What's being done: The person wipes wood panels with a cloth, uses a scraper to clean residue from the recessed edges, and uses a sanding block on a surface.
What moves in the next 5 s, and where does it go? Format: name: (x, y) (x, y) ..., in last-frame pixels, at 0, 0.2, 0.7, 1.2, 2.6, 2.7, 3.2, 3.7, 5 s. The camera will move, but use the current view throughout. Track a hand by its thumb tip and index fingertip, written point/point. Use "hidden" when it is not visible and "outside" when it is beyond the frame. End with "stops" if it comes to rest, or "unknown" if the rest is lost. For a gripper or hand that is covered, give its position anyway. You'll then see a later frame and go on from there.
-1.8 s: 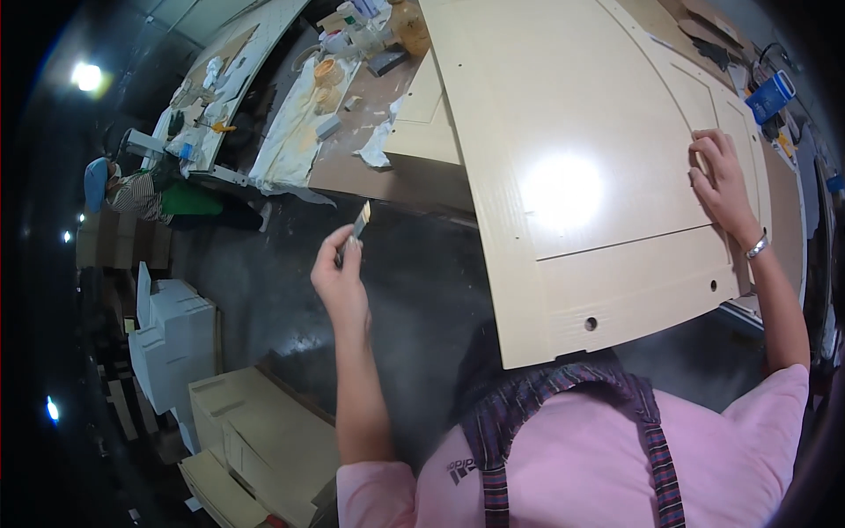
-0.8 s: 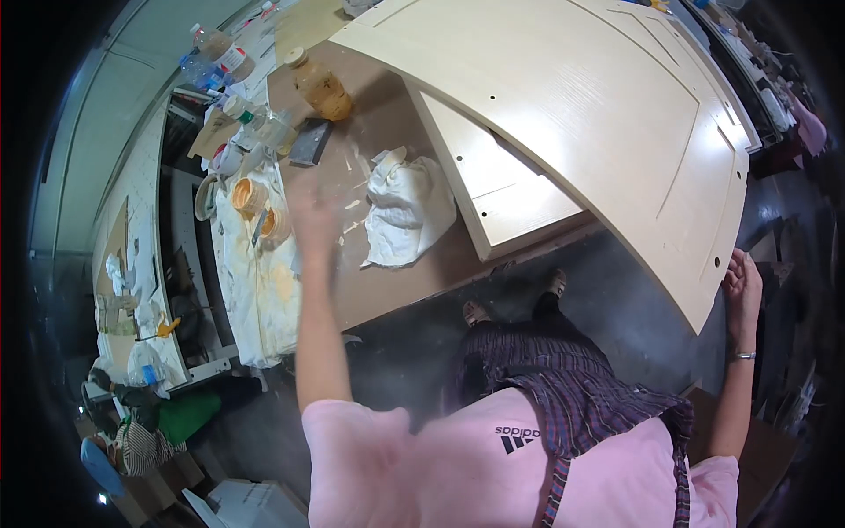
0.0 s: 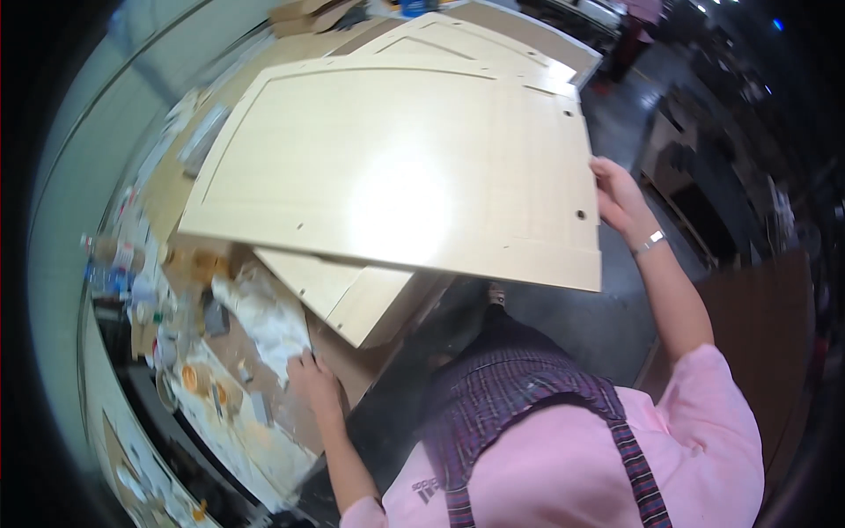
cream wooden door panel: (403, 165) (418, 162) (423, 128) (442, 144) outside outside outside outside outside
thin metal scraper blade: hidden (333, 366) (343, 378) (335, 389) hidden hidden hidden hidden (568, 54)
left hand: (321, 358)/(308, 349) (335, 371)/(325, 351) (354, 390)/(339, 374) (327, 405)/(321, 397) (199, 178)/(188, 176) (198, 183)/(187, 179) (481, 65)/(496, 52) (553, 60)/(564, 54) (555, 58)/(564, 53)
right hand: (590, 158)/(575, 162) (581, 129)/(562, 132) (575, 80)/(564, 87) (580, 116)/(572, 122) outside outside outside stops

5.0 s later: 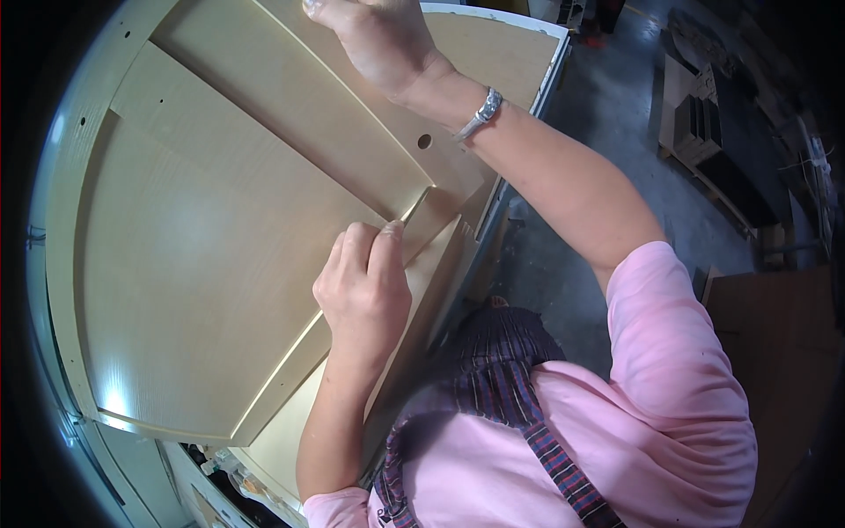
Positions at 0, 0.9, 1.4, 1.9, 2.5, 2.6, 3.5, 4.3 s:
cream wooden door panel: (224, 231) (232, 226) (227, 239) (230, 229) (240, 231) (239, 236) (234, 241) (261, 260)
thin metal scraper blade: (412, 210) (380, 276) (346, 297) (383, 287) (394, 306) (368, 322) hidden (247, 413)
left hand: (386, 241)/(394, 227) (358, 300)/(359, 294) (324, 323)/(324, 320) (364, 317)/(367, 306) (362, 337)/(368, 332) (341, 350)/(345, 346) (332, 320)/(338, 306) (239, 428)/(235, 424)
right hand: outside/(346, 24) outside/(351, 27) outside/(357, 21) outside/(348, 26) (320, 2)/(348, 32) (321, 6)/(345, 35) outside/(385, 12) outside

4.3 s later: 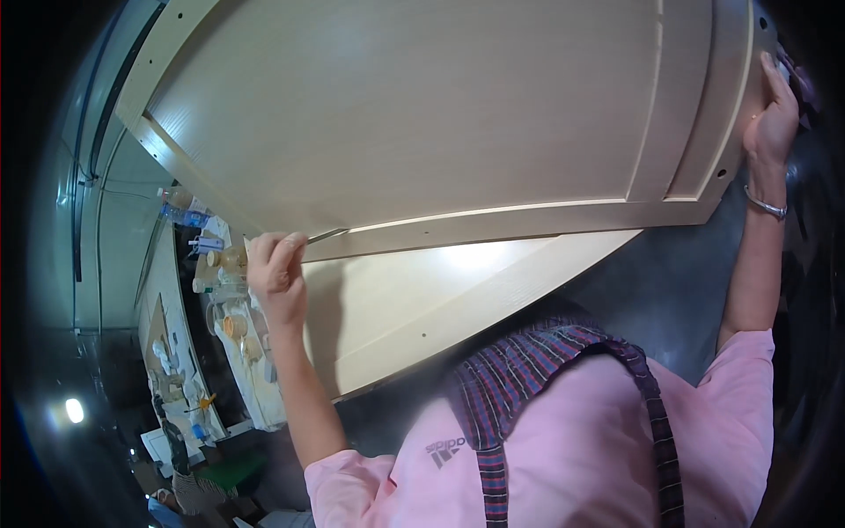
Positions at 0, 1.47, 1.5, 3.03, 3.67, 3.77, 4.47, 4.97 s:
cream wooden door panel: (449, 106) (470, 81) (449, 75) (553, 123) (573, 120) (578, 120) (573, 119) (582, 116)
thin metal scraper blade: (323, 236) (276, 264) (269, 273) (532, 72) (660, 49) (664, 44) (656, 15) (323, 85)
left hand: (298, 248)/(302, 240) (269, 277)/(270, 270) (265, 282)/(266, 278) (484, 94)/(491, 86) (606, 45)/(636, 38) (609, 42)/(640, 32) (601, 17)/(634, 9) (301, 105)/(305, 104)
right hand: (771, 62)/(758, 41) (783, 86)/(771, 73) (770, 73)/(761, 65) (776, 182)/(763, 165) (782, 185)/(769, 165) (781, 186)/(769, 168) (778, 184)/(765, 169) (765, 173)/(754, 183)

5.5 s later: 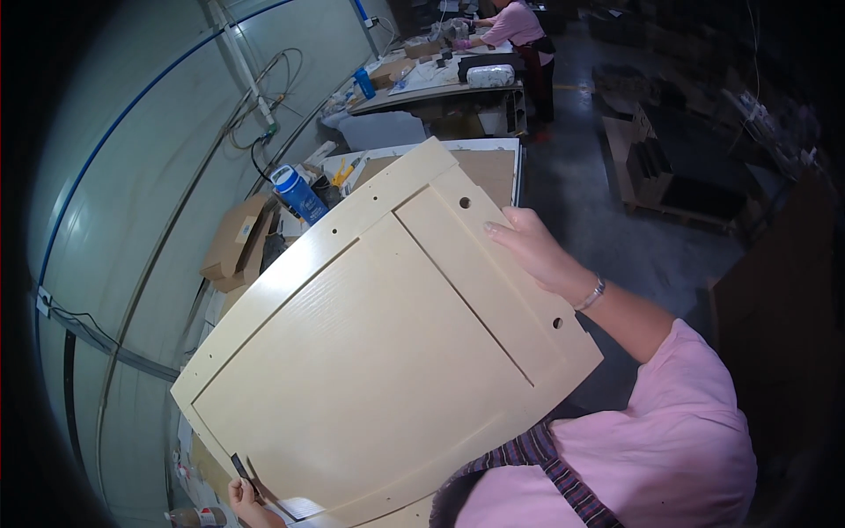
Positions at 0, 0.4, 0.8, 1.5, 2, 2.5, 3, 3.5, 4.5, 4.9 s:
cream wooden door panel: (376, 356) (376, 392) (380, 401) (380, 435) (381, 422) (385, 408) (387, 438) (394, 423) (401, 396) (402, 393)
thin metal scraper blade: (242, 471) (281, 523) outside outside outside hidden hidden hidden hidden hidden
gray sanding block: hidden hidden hidden hidden outside outside outside (355, 498) (475, 342) (470, 338)
left hand: (250, 482)/(252, 480) outside outside outside outside outside outside (367, 503)/(340, 486) (460, 356)/(469, 333) (440, 348)/(463, 326)
right hand: (485, 227)/(483, 237) (415, 257)/(425, 264) (395, 280)/(411, 285) (388, 290)/(401, 294) (394, 252)/(403, 259) (398, 244)/(408, 251) (393, 273)/(411, 270) (387, 291)/(408, 286) (522, 329)/(530, 339) (521, 329)/(525, 340)

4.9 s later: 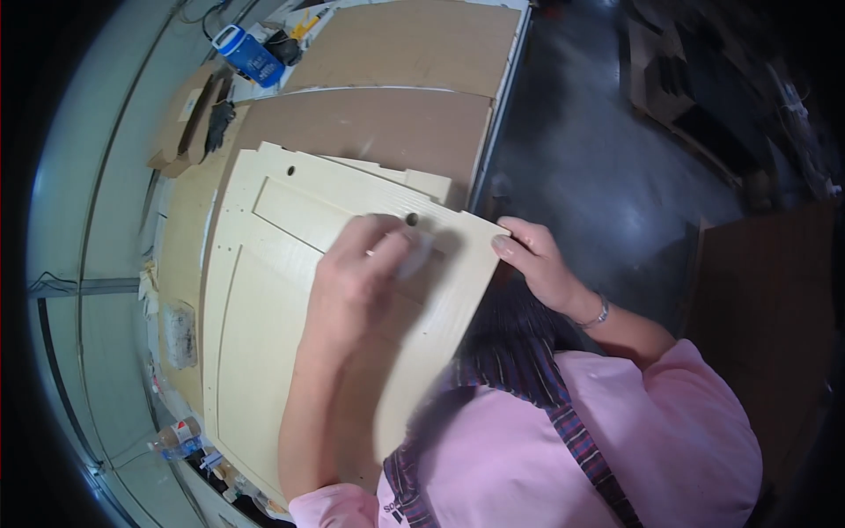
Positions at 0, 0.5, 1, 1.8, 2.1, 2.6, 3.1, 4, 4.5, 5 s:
cream wooden door panel: (323, 317) (329, 323) (320, 320) (324, 316) (331, 317) (329, 309) (323, 315) (326, 318) (345, 316) (352, 277)
gray sanding block: (413, 255) (272, 255) (368, 339) (377, 278) (346, 269) (336, 268) (252, 248) (199, 296) outside (349, 509)
white wiping cloth: (290, 505) (290, 505) (290, 505) (290, 505) (290, 505) (290, 505) (290, 505) (290, 505) (290, 505) (305, 468)
left hand: (372, 260)/(405, 232) (285, 265)/(270, 242) (358, 350)/(367, 323) (390, 286)/(370, 272) (355, 281)/(342, 260) (336, 285)/(341, 258) (255, 247)/(252, 232) (199, 293)/(184, 280) outside (321, 472)/(309, 481)
right hand: (493, 241)/(496, 254) (494, 228)/(495, 249) (487, 212)/(482, 233) (484, 218)/(479, 235) (485, 219)/(477, 235) (487, 221)/(478, 234) (493, 220)/(482, 230) (506, 217)/(486, 209) (537, 137)/(513, 139) (546, 116)/(526, 116)

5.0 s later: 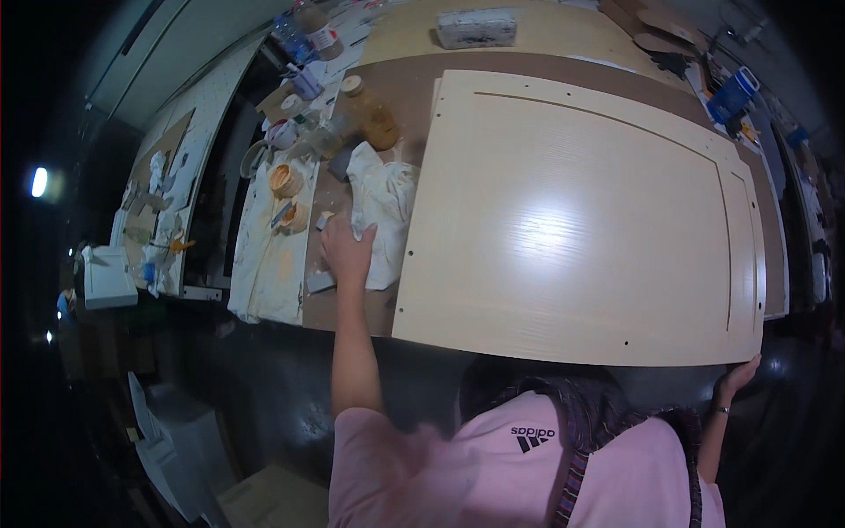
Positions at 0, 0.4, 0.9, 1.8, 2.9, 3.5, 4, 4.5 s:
cream wooden door panel: (588, 218) (593, 231) (667, 236) (704, 259) (690, 249) (685, 231) (696, 251) (693, 250)
white wiping cloth: (380, 211) (404, 143) (744, 267) (751, 282) (737, 215) (763, 304) (763, 242) (769, 292)
left hand: (367, 231)/(342, 217) (368, 141)/(368, 112) (712, 314)/(724, 312) (706, 298)/(724, 295) (732, 209)/(733, 199) (725, 344)/(741, 346) (736, 259)/(743, 268) (739, 310)/(743, 317)
right hand: (756, 354)/(751, 340) (743, 356)/(738, 343) stops

